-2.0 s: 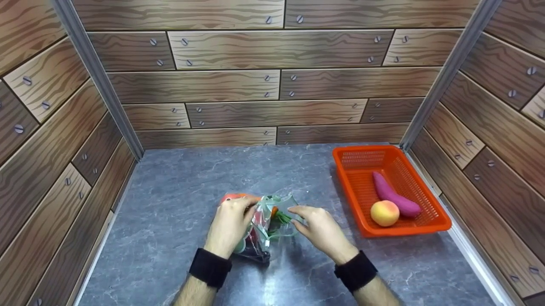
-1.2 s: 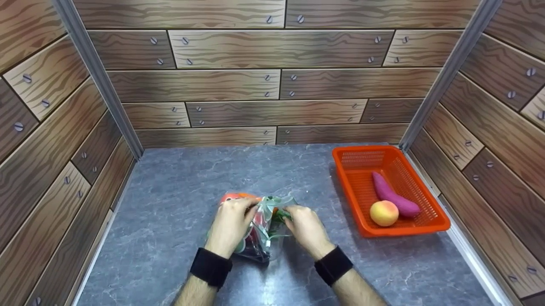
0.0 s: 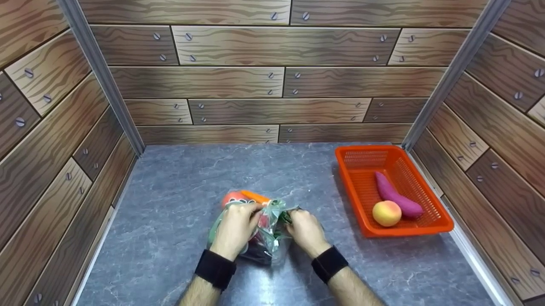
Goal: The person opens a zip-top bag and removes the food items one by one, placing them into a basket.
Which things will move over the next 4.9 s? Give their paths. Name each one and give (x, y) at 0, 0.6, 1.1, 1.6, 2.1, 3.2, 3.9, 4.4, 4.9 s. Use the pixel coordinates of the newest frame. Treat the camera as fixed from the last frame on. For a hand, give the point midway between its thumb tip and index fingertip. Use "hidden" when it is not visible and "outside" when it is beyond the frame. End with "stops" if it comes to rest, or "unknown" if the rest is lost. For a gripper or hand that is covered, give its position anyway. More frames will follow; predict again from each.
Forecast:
clear zip-top bag with green print: (260, 229) (260, 227) (261, 225) (259, 220) stops
orange toy carrot with green top: (261, 201) (267, 204) (276, 202) (278, 195) (285, 188) (320, 179) (356, 172) (374, 178) (376, 182)
left hand: (271, 211) (272, 204) (273, 198) (270, 191) (263, 184) stops
right hand: (297, 225) (299, 214) (304, 205) (305, 198) (316, 192) (352, 186) (383, 183) (399, 190) (400, 193)

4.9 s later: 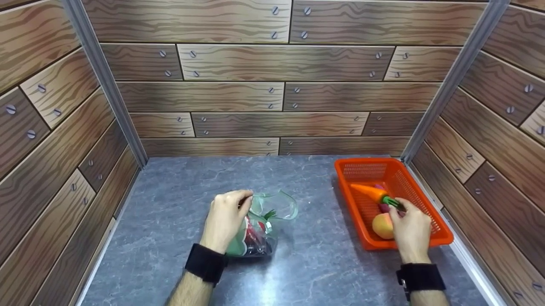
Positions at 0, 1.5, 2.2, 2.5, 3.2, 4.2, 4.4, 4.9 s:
orange toy carrot with green top: (375, 194) (369, 210) (361, 212) stops
right hand: (398, 205) (384, 221) (376, 216) (368, 209) (335, 201) (302, 207) (296, 210) (285, 214)

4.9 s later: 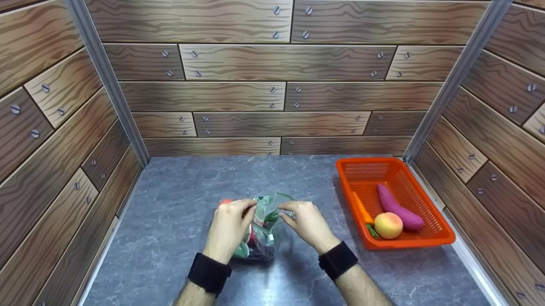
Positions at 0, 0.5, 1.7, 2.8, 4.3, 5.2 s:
red bell pepper: (255, 235) (255, 235) (260, 232) (261, 234) (272, 221) (291, 211)
right hand: (286, 214) (280, 219) (268, 234) (267, 233) (282, 223) (303, 214)

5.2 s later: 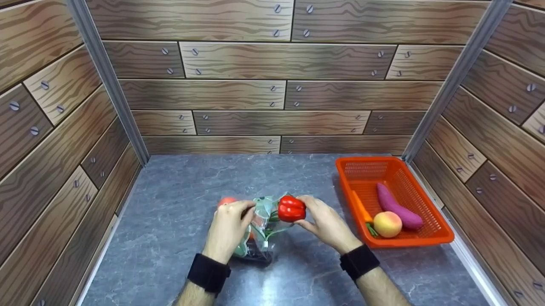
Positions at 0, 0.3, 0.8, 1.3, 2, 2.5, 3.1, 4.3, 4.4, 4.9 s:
red bell pepper: (291, 209) (299, 206) (314, 199) (332, 194) (360, 190) (380, 195) (409, 207) (412, 224) stops
right hand: (303, 213) (311, 210) (326, 203) (342, 199) (369, 196) (389, 201) (417, 212) (418, 220) (417, 220) (413, 211)

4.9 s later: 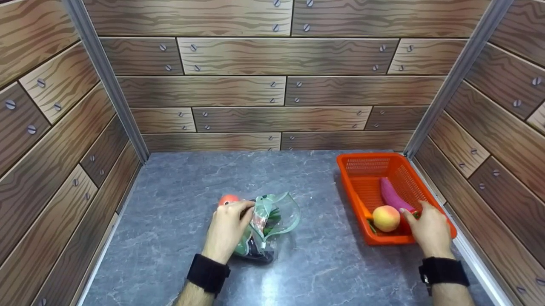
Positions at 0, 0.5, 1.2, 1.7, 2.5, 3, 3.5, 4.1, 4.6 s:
right hand: (415, 208) (390, 197) (354, 194) (334, 196) (308, 205) (295, 214) (287, 219) (281, 223) (279, 232)

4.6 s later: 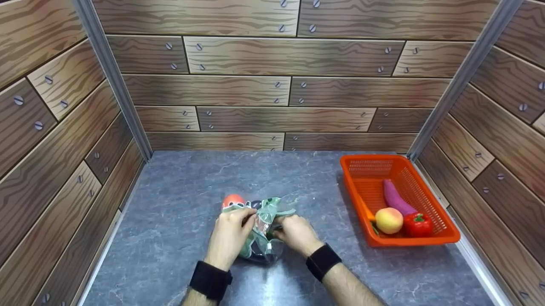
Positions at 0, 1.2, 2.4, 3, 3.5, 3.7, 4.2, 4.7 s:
orange toy carrot with green top: (261, 225) (263, 225) (282, 214) (291, 211) (300, 207) (304, 206) (312, 202) (323, 199)
right hand: (282, 232) (290, 231) (309, 216) (320, 212) (329, 209) (333, 208) (343, 206) (354, 203)

